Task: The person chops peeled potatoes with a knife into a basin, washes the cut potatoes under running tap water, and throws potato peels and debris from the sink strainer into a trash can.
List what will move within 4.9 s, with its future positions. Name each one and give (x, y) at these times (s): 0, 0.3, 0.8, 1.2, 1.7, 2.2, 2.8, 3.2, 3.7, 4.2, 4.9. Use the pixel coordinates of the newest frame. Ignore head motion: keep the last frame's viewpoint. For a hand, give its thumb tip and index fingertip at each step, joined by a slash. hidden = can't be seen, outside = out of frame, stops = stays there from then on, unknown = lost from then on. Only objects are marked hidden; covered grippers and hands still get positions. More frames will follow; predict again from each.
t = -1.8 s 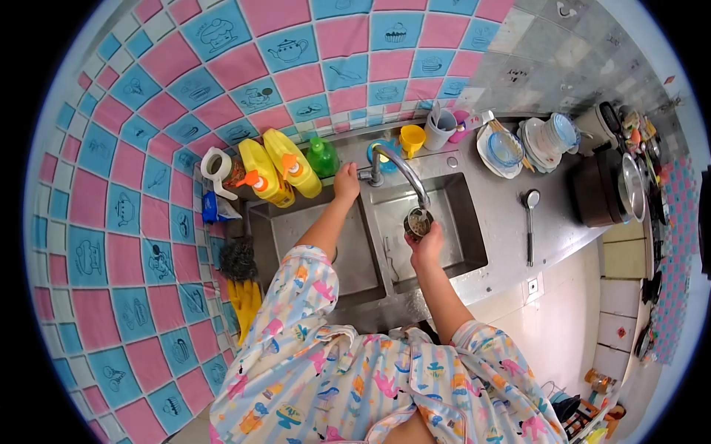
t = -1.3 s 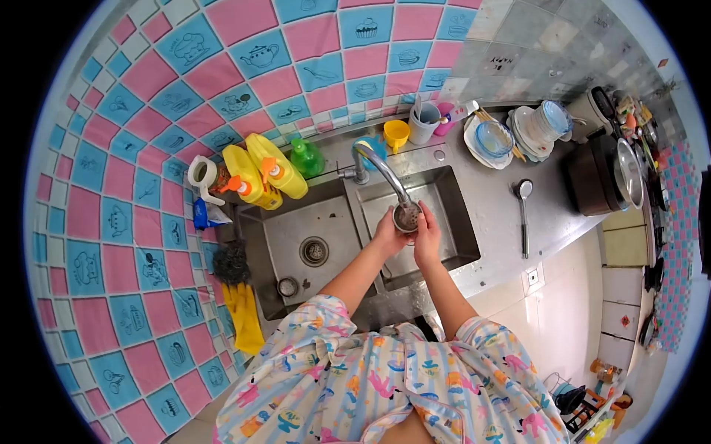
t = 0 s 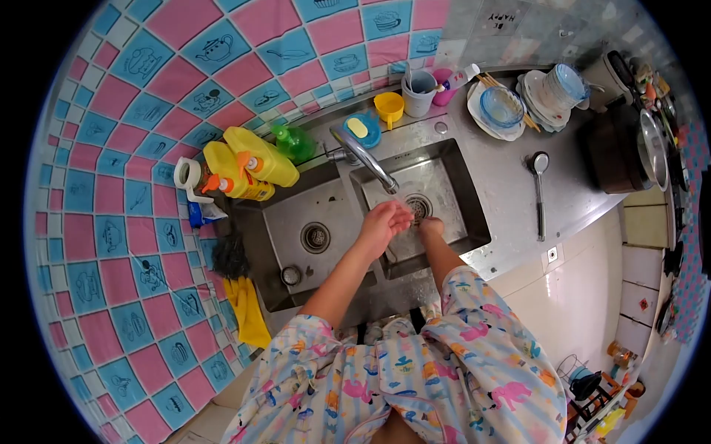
metal vegetable peeler: (391, 254) (395, 247) (400, 234) (424, 236) (396, 206) (434, 190) (402, 193) (378, 195) (408, 212) (439, 229) (586, 258)
left hand: (392, 204)/(401, 203) (372, 219)/(379, 217) (373, 224)/(378, 223) (406, 194)/(419, 203) (375, 180)/(385, 185) (429, 180)/(423, 191) (393, 183)/(391, 187) (328, 149)/(318, 137) (359, 197)/(344, 181) (374, 248)/(374, 239) (580, 271)/(575, 273)
right hand: (422, 219)/(424, 218) (387, 245)/(390, 242) (403, 220)/(395, 227) (427, 240)/(422, 253) (393, 196)/(391, 199) (428, 190)/(423, 191) (376, 189)/(377, 185) (388, 198)/(398, 198) (428, 216)/(432, 217) (437, 231)/(437, 228) (582, 276)/(591, 267)

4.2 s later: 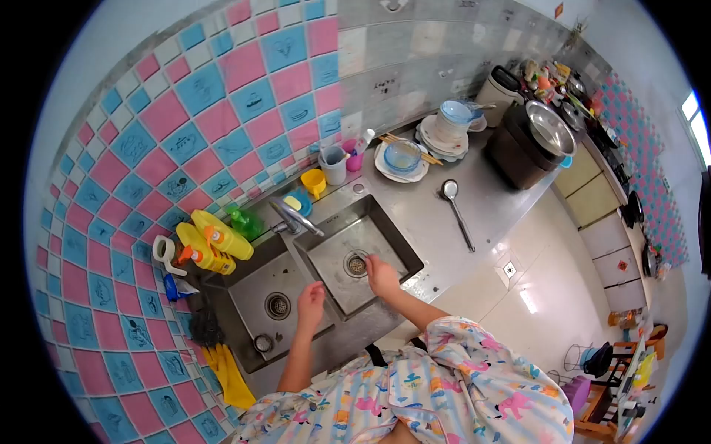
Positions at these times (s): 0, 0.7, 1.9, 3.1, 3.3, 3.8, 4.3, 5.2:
metal vegetable peeler: (366, 260) (503, 242) (514, 165) hidden hidden hidden hidden hidden
left hand: (321, 291)/(320, 284) (510, 254)/(509, 259) (537, 184)/(534, 179) (637, 258)/(637, 255) (642, 261)/(642, 260) (656, 289)/(656, 288) (658, 298)/(658, 297) (662, 338)/(661, 339)
right hand: (366, 263)/(367, 262) (515, 259)/(521, 247) (568, 206)/(564, 206) (641, 312)/(639, 314) (646, 311)/(644, 312) (649, 330)/(648, 331) (653, 341)/(652, 342) (664, 372)/(663, 373)

